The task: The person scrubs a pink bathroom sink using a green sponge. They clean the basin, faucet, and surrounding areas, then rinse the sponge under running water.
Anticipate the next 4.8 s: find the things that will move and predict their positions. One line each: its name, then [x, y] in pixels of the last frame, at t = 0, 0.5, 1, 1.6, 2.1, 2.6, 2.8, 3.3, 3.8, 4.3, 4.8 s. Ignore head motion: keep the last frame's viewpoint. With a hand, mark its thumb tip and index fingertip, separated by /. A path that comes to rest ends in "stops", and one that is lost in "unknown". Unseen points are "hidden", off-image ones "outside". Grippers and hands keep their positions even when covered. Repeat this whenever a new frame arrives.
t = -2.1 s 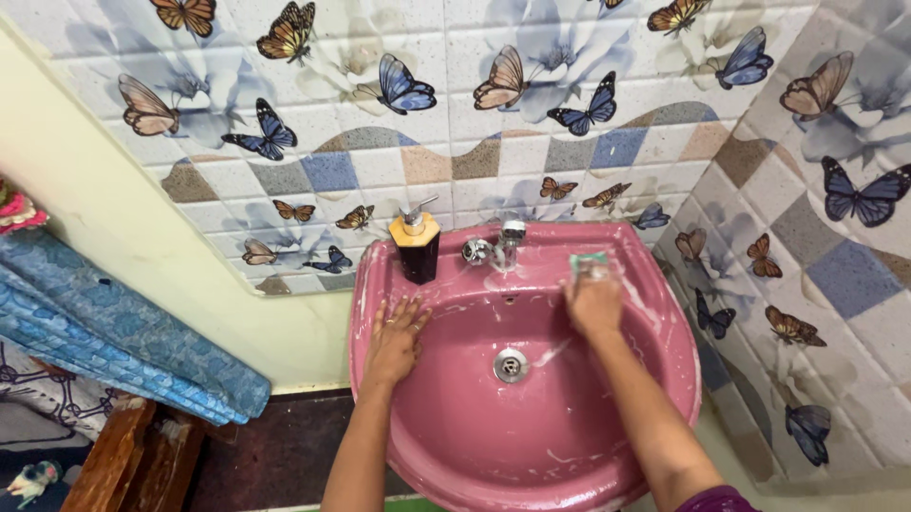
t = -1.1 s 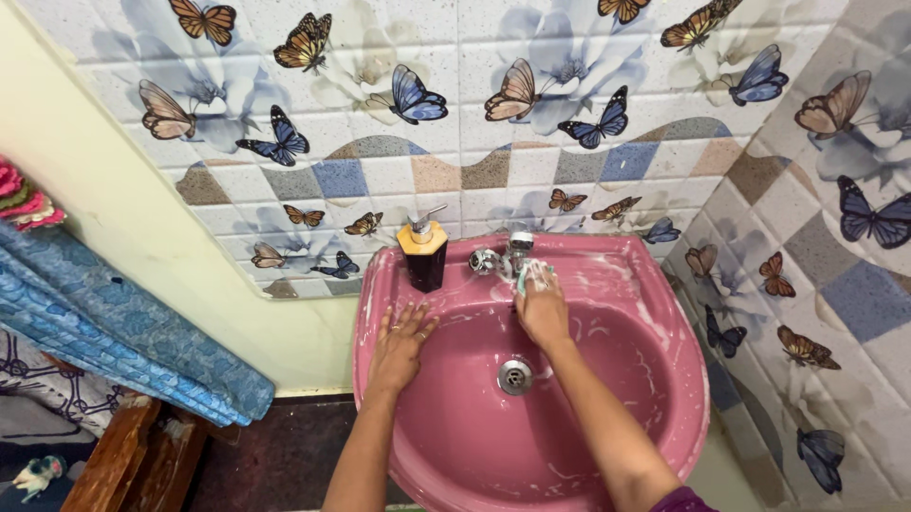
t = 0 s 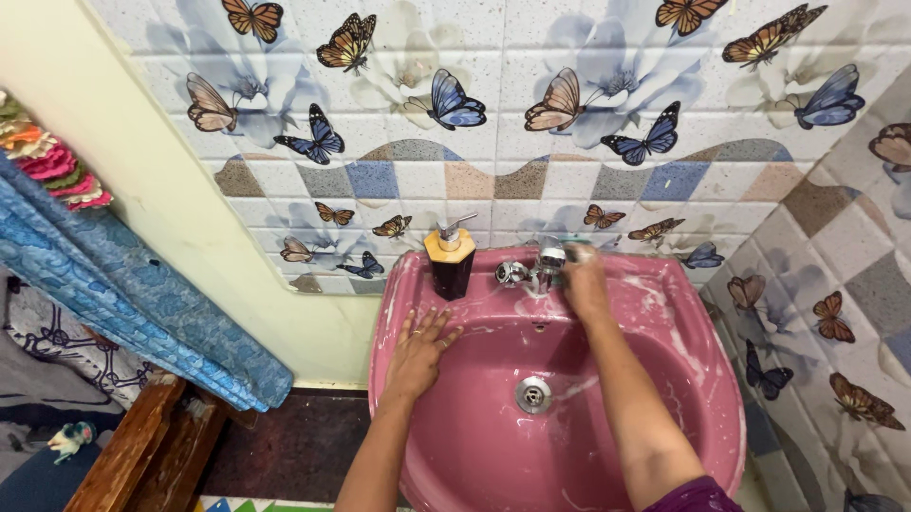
green sponge: [576, 249] [674, 257] [653, 299] [555, 297] [594, 303] [598, 310] [537, 302] [466, 305] [426, 329] [436, 335] [453, 315]
left hand: [428, 354]/[460, 328] [428, 353]/[462, 329] [429, 349]/[463, 328] [426, 369]/[452, 327] [425, 363]/[453, 326] [427, 359]/[452, 326] [430, 358]/[450, 325] [422, 366]/[427, 325] [427, 368]/[388, 320] [431, 380]/[391, 327] [430, 377]/[389, 327]
right hand: [570, 268]/[567, 252] [648, 271]/[656, 256] [626, 325]/[640, 306] [544, 333]/[555, 305] [565, 343]/[586, 298] [569, 351]/[592, 299] [524, 357]/[532, 305] [474, 360]/[466, 306] [448, 382]/[422, 329] [463, 386]/[439, 333] [462, 364]/[452, 315]

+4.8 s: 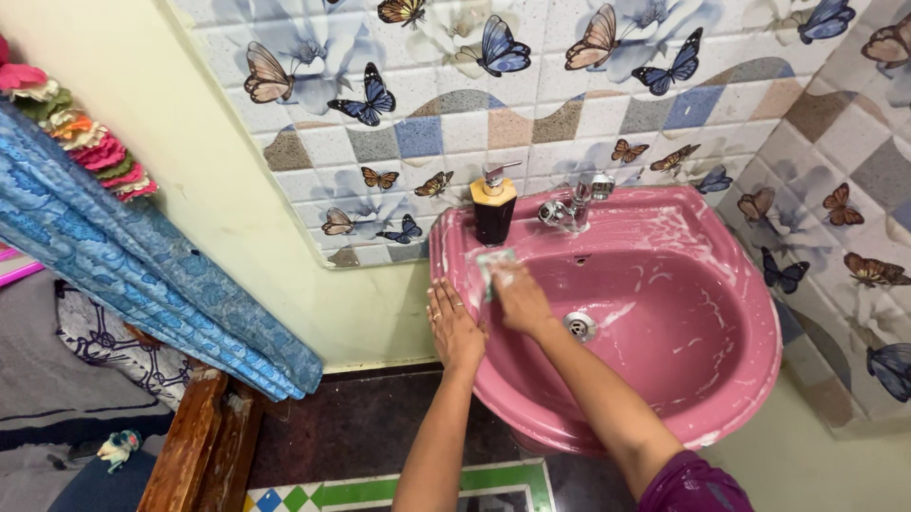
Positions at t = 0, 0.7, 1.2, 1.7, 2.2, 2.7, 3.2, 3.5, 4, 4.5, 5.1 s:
green sponge: [494, 266] [661, 265] [563, 272] [553, 276] [629, 255] [658, 254] [684, 328] [695, 291] [715, 315] [715, 323] hidden
right hand: [508, 310]/[493, 266] [618, 303]/[647, 257] [562, 323]/[554, 277] [545, 324]/[543, 276] [586, 308]/[619, 256] [623, 305]/[643, 248] [675, 368]/[681, 339] [698, 319]/[688, 312] [721, 339]/[708, 331] [719, 358]/[700, 344] [629, 414]/[658, 429]

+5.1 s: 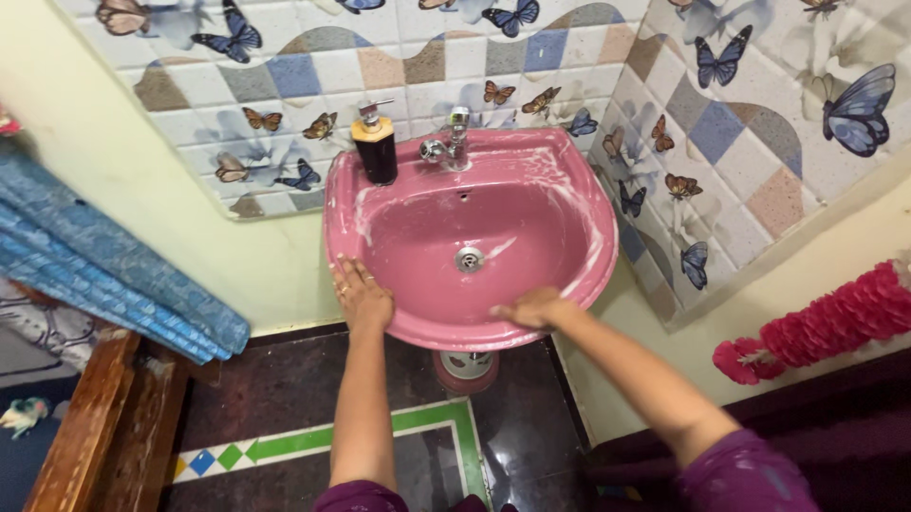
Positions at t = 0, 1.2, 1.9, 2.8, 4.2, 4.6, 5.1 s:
green sponge: hidden hidden hidden [361, 230] [485, 298] [507, 265] [531, 231]
left hand: [386, 288]/[352, 258] [399, 305]/[369, 264] [364, 320]/[357, 245] [359, 310]/[351, 227] [361, 260]/[342, 217] stops
right hand: [495, 309]/[526, 324] [472, 305]/[499, 310] [404, 298]/[426, 301] [359, 233]/[364, 229] [455, 320]/[471, 307] [491, 296]/[490, 270] [527, 271]/[526, 237]

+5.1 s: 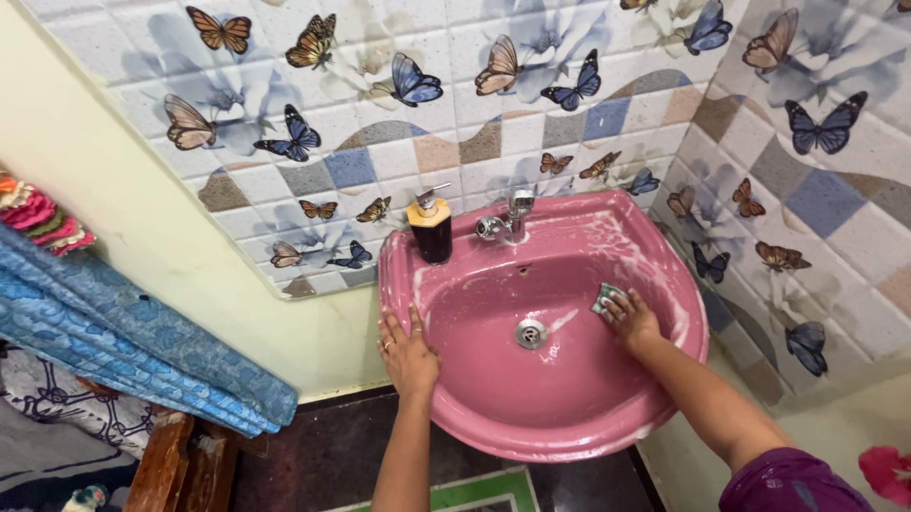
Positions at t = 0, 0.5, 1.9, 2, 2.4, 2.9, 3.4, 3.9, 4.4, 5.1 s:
green sponge: [608, 300] [486, 405] [581, 273] [516, 278] [568, 250] [469, 303] [571, 307] [513, 325] [477, 349] [550, 322]
right hand: [608, 346]/[601, 306] [495, 431]/[492, 408] [559, 274]/[561, 272] [512, 278]/[513, 279] [558, 255]/[559, 253] [471, 321]/[474, 306] [561, 324]/[566, 311] [506, 330]/[504, 328] [476, 363]/[472, 344] [570, 348]/[550, 322]

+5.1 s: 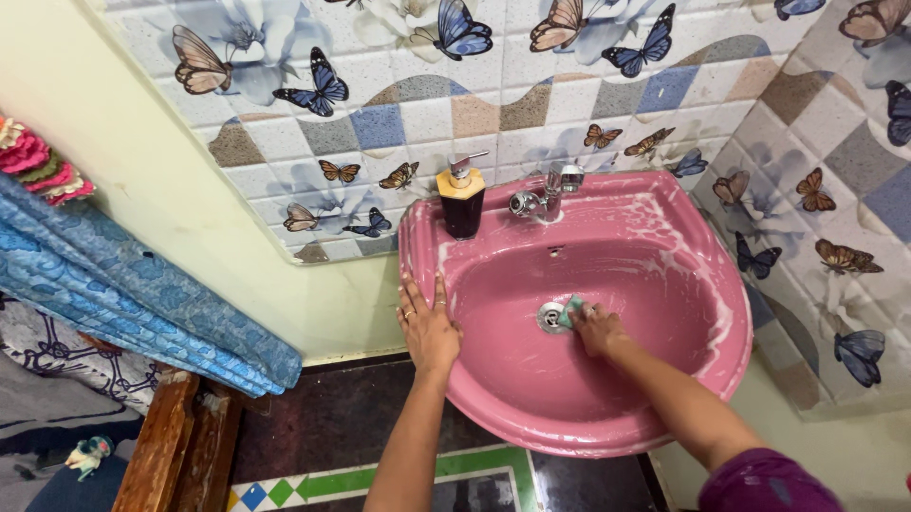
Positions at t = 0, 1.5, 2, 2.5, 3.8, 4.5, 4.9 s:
green sponge: [571, 311] [552, 306] [547, 312] [550, 316] [537, 321] [472, 294] [558, 263]
right hand: [589, 340]/[571, 311] [564, 337]/[549, 303] [564, 340]/[543, 310] [565, 339]/[546, 322] [555, 331]/[548, 329] [486, 304]/[475, 293] [552, 255]/[554, 259]

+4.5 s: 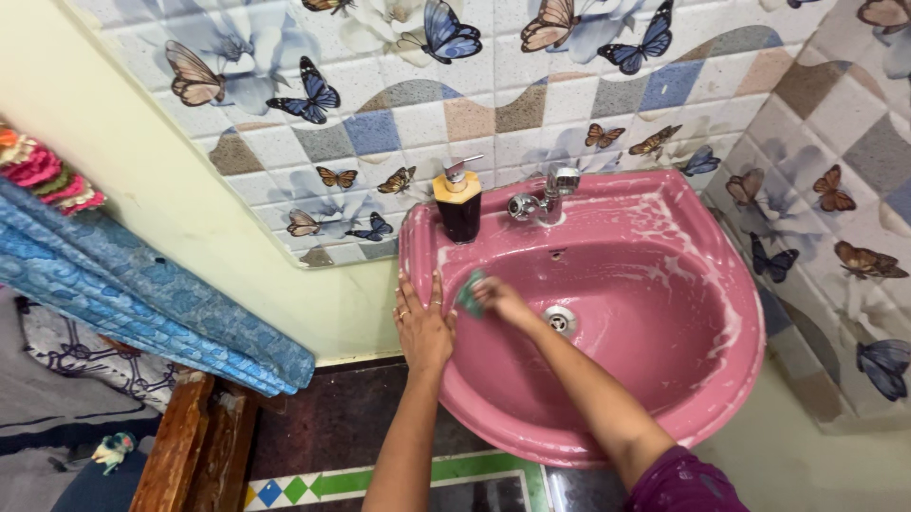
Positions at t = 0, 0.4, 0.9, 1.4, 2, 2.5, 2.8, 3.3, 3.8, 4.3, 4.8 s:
green sponge: [473, 293] [560, 261] [602, 248] [541, 307] [573, 320] [520, 374] [554, 297] [546, 254] [551, 233] [526, 233] hidden
left hand: [452, 313]/[435, 269] [450, 311]/[434, 267] [448, 311]/[431, 266] [449, 311]/[434, 265] [451, 314]/[436, 269] [446, 310]/[437, 272] [473, 301]/[483, 269] [514, 221]/[528, 197] [529, 191]/[517, 193] [525, 194]/[515, 200] [526, 193]/[515, 201]
right hand: [487, 303]/[476, 292] [553, 253]/[555, 257] [593, 254]/[607, 245] [556, 310]/[547, 294] [567, 329]/[569, 320] [516, 374]/[508, 367] [547, 281]/[542, 282] [537, 237]/[536, 245] [538, 222]/[531, 222] [522, 251]/[528, 246] [523, 225]/[531, 239]

